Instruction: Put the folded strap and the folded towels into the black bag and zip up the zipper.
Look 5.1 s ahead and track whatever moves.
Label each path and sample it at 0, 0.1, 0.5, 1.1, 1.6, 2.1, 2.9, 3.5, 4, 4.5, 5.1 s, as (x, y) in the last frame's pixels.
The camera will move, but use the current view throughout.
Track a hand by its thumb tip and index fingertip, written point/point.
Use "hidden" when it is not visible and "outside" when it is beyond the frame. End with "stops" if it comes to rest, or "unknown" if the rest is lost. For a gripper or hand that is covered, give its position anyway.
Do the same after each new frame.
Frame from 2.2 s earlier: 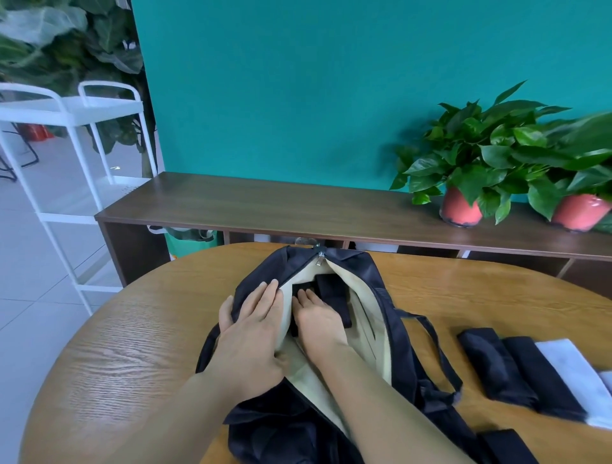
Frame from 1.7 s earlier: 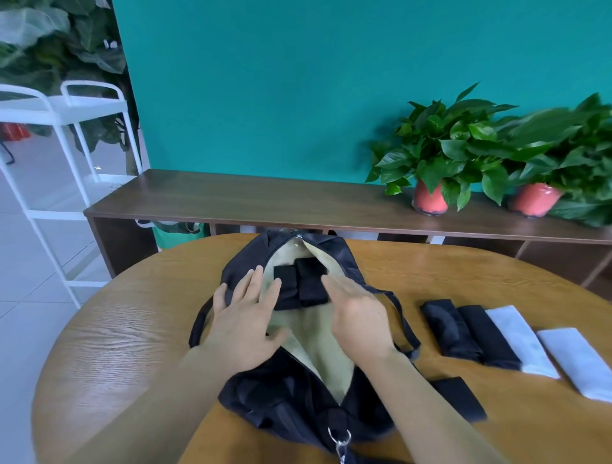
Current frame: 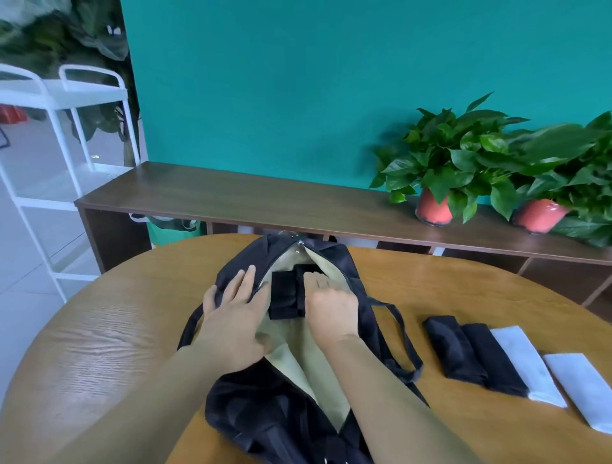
black duffel bag: (298, 359) (296, 353) (292, 348) (295, 353) (303, 356) (308, 356) (312, 362) (314, 349) stops
folded black patterned towel: (454, 348) (454, 348) (454, 348) (454, 348) (454, 348) (454, 348) (454, 348) (454, 348) (454, 344) (490, 406) (485, 411)
left hand: (273, 331)/(270, 275) (272, 332)/(268, 270) (270, 338)/(269, 270) (268, 340)/(269, 272) (293, 340)/(305, 309) (297, 364)/(265, 391) (353, 395)/(329, 339) (470, 368)/(474, 341) (463, 382)/(472, 367) (487, 383)/(497, 376) (479, 397)/(462, 383)

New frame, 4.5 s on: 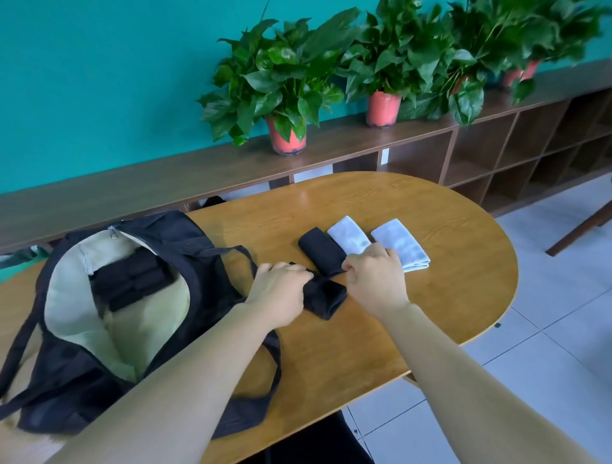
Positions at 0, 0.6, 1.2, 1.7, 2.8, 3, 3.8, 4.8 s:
folded black patterned towel: (318, 294) (319, 298) (327, 301) (292, 269) (147, 306) (151, 308) (156, 308) (146, 308)
folded plain black towel: (322, 251) (322, 251) (322, 251) (322, 251) (322, 251) (322, 251) (322, 251) (313, 296)
left hand: (297, 278)/(313, 268) (298, 292)/(290, 286) (306, 303)/(293, 287) (255, 260)/(251, 256) (104, 301)/(102, 304) (108, 306)/(104, 313) (109, 321)/(134, 313) (261, 272)/(269, 267)
right hand: (357, 272)/(350, 275) (345, 284)/(357, 299) (352, 290)/(357, 292) (305, 262)/(319, 265) (224, 409)/(221, 396) unknown

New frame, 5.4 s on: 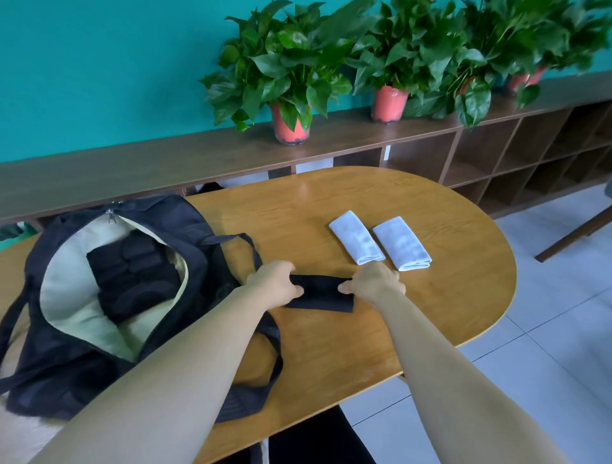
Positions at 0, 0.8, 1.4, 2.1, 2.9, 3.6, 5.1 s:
black duffel bag: (124, 301) (124, 301) (124, 301) (125, 312) (118, 315) (108, 320) (115, 312)
folded plain black towel: (319, 293) (313, 284) (166, 259) (132, 280) (125, 305) (121, 333) (124, 336)
left hand: (303, 287)/(293, 265) (295, 279)/(285, 263) (141, 267)/(134, 264) (81, 293)/(68, 288) (64, 340)/(55, 299) (46, 341)/(67, 311) (110, 337)/(133, 318)
right hand: (341, 284)/(356, 282) (338, 272)/(343, 267) (200, 238)/(215, 241) (173, 267)/(178, 265) (157, 285)/(174, 279) (162, 314)/(171, 308) (152, 315)/(152, 304)

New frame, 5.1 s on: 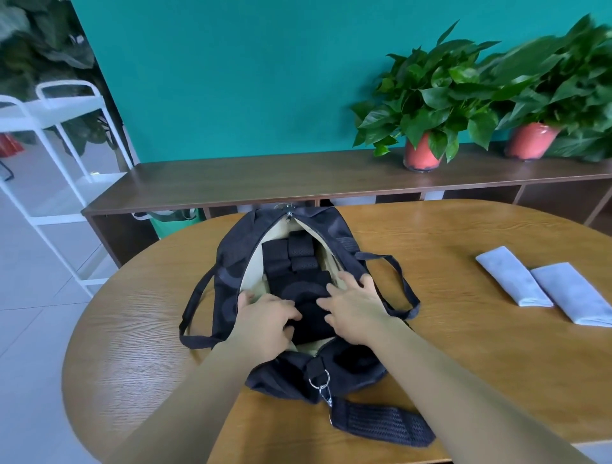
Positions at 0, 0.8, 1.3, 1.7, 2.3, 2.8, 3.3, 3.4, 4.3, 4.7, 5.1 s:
folded white towel: (514, 276) (514, 276) (514, 276) (506, 274) (459, 317) (460, 316) (459, 319) (459, 317) (350, 261) (308, 278) (304, 284)
folded white towel: (574, 294) (574, 294) (574, 294) (572, 292) (483, 280) stops
left hand: (291, 318)/(305, 306) (304, 282)/(321, 276) (447, 279)/(459, 278) (460, 292)/(470, 290) unknown
right hand: (324, 308)/(318, 298) (385, 284)/(367, 271) (522, 301)/(516, 280) (534, 285)/(542, 272) (513, 306)/(464, 298) (498, 313)/(489, 307) (501, 320)/(512, 321) (499, 319)/(507, 317) (381, 256)/(390, 258) (337, 271)/(349, 268) (330, 269)/(332, 276)

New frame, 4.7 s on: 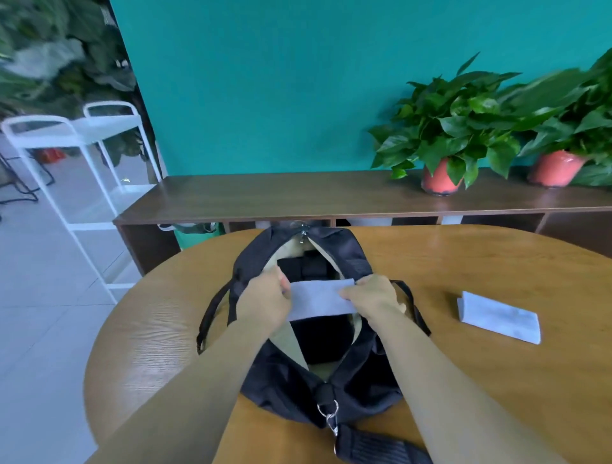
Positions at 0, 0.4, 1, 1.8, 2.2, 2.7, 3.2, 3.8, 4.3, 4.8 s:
folded white towel: (319, 298) (315, 302) (312, 301) (316, 299) (307, 300) stops
folded white towel: (499, 318) (499, 318) (499, 318) (499, 318) (499, 318) (480, 322) (478, 346) (480, 334) (360, 295) (326, 321)
right hand: (349, 294)/(360, 292) (341, 291)/(343, 298) (329, 304)/(329, 303) (343, 298)/(329, 292) (494, 318)/(481, 305) (508, 338)/(486, 331) (506, 336)/(513, 342) (500, 328)/(520, 336) (380, 284)/(393, 283) (356, 316)/(363, 316)

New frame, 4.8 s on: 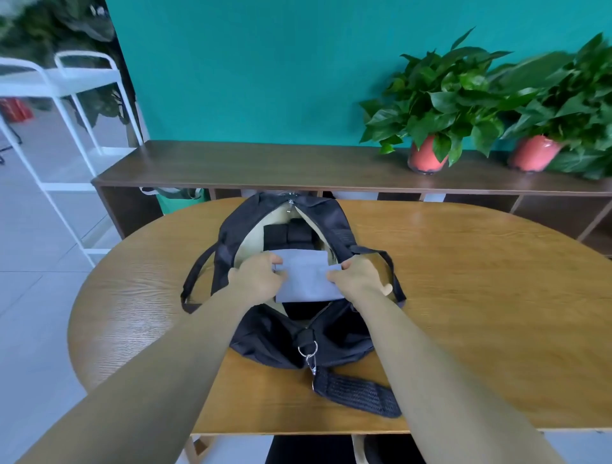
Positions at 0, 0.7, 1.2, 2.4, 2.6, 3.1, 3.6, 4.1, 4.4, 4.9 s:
black duffel bag: (292, 284) (290, 284) (289, 285) (291, 290) (291, 291) (291, 291) (287, 278) stops
folded white towel: (309, 282) (305, 283) (298, 286) (300, 295) (301, 292) (290, 298) (296, 298) stops
left hand: (283, 268)/(280, 257) (262, 274)/(251, 250) (251, 278)/(238, 245) (280, 299)/(322, 277) (289, 280)/(315, 259) (266, 287)/(288, 258) (250, 240)/(270, 196) (254, 221)/(264, 193) (247, 229)/(261, 198) (246, 235)/(255, 231)
right hand: (338, 277)/(345, 277) (329, 265)/(336, 257) (304, 295)/(297, 288) (351, 300)/(348, 285) (323, 271)/(320, 256) (297, 278)/(301, 257) (314, 250)/(307, 227) (300, 234)/(293, 216) (294, 251)/(285, 236) (299, 236)/(300, 235)

